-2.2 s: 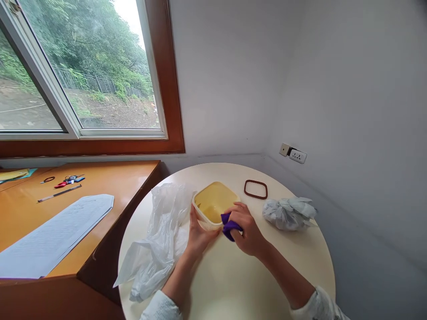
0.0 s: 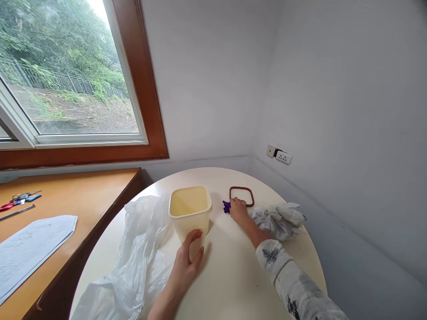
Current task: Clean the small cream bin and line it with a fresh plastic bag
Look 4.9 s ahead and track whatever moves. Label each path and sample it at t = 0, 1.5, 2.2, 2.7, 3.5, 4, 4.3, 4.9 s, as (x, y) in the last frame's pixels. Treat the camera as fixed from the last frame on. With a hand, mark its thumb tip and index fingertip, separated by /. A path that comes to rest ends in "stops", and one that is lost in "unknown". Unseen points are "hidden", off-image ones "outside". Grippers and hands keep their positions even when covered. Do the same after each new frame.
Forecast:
purple cloth: (227, 207) (243, 224) (195, 245) (185, 267) (205, 303) (223, 289) (228, 274) (218, 254)
brown bin rim ring: (242, 196) (219, 264) (206, 265) (205, 267) (209, 269) stops
left hand: (202, 248)/(201, 233) (200, 241)/(206, 237) (191, 240)/(200, 234) (188, 241)/(199, 234) (190, 236)/(199, 240) (195, 246)/(197, 241) (194, 248)/(196, 242) (196, 252)/(200, 239)
right hand: (233, 207)/(231, 204) (245, 218)/(242, 217) (197, 252)/(189, 238) (195, 284)/(176, 268) (211, 309)/outside (225, 290)/(225, 297) (232, 276)/(222, 265) (221, 248)/(217, 230)

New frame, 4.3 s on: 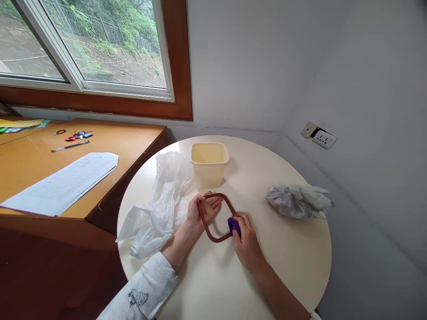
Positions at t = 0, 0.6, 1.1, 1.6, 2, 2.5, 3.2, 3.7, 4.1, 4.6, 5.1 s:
purple cloth: (234, 227) (227, 210) (220, 195) (211, 204) (238, 194) (285, 234) (285, 234) (283, 233) (279, 230) (294, 237) (294, 237)
brown bin rim ring: (218, 217) (218, 219) (221, 218) (224, 222) (229, 219) (229, 218) (229, 216) (230, 216) (229, 218) (231, 218) (237, 208)
left hand: (208, 199)/(209, 195) (208, 202)/(213, 194) (212, 205)/(215, 184) (212, 191)/(218, 190) (219, 202)/(220, 190) (218, 200)/(219, 190) (217, 199)/(219, 191) (217, 199)/(218, 191) (218, 198)/(219, 190) (218, 201)/(222, 197) (218, 202)/(221, 199)
right hand: (237, 229)/(230, 219) (231, 206)/(230, 192) (223, 194)/(222, 184) (212, 202)/(206, 189) (243, 189)/(236, 186) (292, 222)/(286, 212) (298, 226)/(294, 217) (290, 230)/(290, 231) (286, 232)/(280, 223) (266, 232)/(262, 221) (246, 228)/(243, 228)

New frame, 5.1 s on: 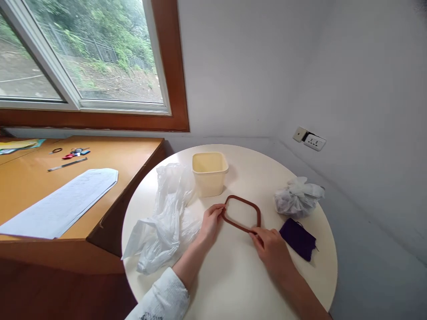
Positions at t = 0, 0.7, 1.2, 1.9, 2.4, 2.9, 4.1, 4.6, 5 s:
brown bin rim ring: (242, 214) (257, 195) stops
empty white plastic bag: (167, 220) (167, 220) (167, 220) (181, 226) (193, 238) (215, 220) (292, 147) (258, 129) (214, 100)
left hand: (222, 209)/(226, 206) (222, 215)/(227, 214) (217, 219)/(223, 216) (184, 234)/(188, 212) (204, 216)/(209, 218) (203, 227)/(203, 207) (200, 141)/(201, 131) (210, 169)/(204, 153) unknown
right hand: (252, 233)/(249, 234) (245, 206)/(247, 203) (245, 214)/(243, 214) (233, 229)/(226, 223) (209, 257)/(202, 231) (226, 224)/(223, 209) (296, 157)/(309, 137) (264, 134)/(270, 121) (217, 110)/(216, 101)

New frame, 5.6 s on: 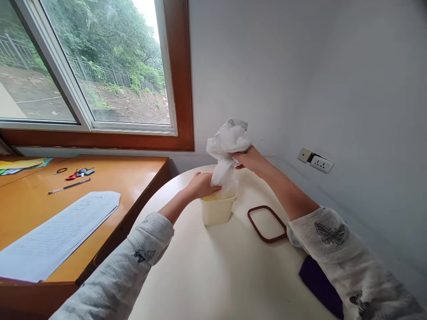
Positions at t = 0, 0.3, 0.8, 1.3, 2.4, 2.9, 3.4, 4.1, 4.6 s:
small cream bin: (218, 205) (218, 205) (218, 205) (218, 205) (218, 205) (220, 218) (223, 234) (221, 246) (232, 253)
empty white plastic bag: (226, 153) (217, 170) (211, 173) (217, 166) (219, 204) (221, 217) (222, 230) (219, 254) (220, 250)
left hand: (221, 188)/(218, 183) (218, 192)/(216, 174) (212, 182)/(213, 173) (191, 172)/(189, 172) unknown
right hand: (230, 156)/(228, 152) (221, 180)/(218, 179) (217, 186)/(218, 183) (245, 169)/(245, 173) (244, 208)/(243, 193) (245, 206)/(243, 212) (251, 205)/(250, 209) (256, 238)/(250, 244) (258, 241)/(249, 237)

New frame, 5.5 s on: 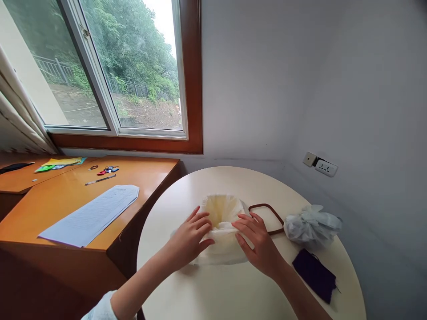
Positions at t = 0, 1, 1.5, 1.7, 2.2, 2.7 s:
empty white plastic bag: (221, 228) (226, 231) (228, 228) (227, 230) (230, 228) (230, 233)
left hand: (214, 240)/(216, 236) (227, 270)/(226, 272) (219, 256)/(220, 269) (216, 254)/(217, 266) stops
right hand: (240, 236)/(231, 227) (213, 238)/(218, 231) (211, 208)/(210, 207) unknown

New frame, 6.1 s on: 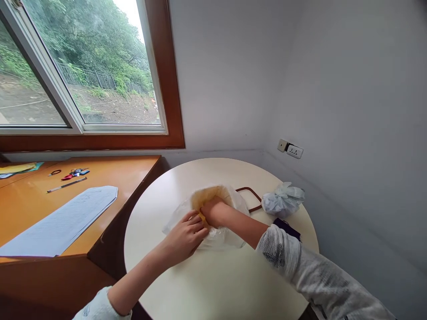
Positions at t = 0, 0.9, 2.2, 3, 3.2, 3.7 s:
small cream bin: (211, 211) (211, 211) (204, 207) (204, 201) stops
brown bin rim ring: (248, 199) (248, 199) (248, 199) (244, 199) (243, 200) (240, 178)
empty white plastic bag: (209, 217) (199, 207) (202, 209) (205, 206) stops
left hand: (204, 233)/(203, 240) (195, 212)/(196, 211) (194, 233)/(189, 202) (193, 213)/(200, 204) (198, 212)/(206, 205) (188, 203)/(196, 197)

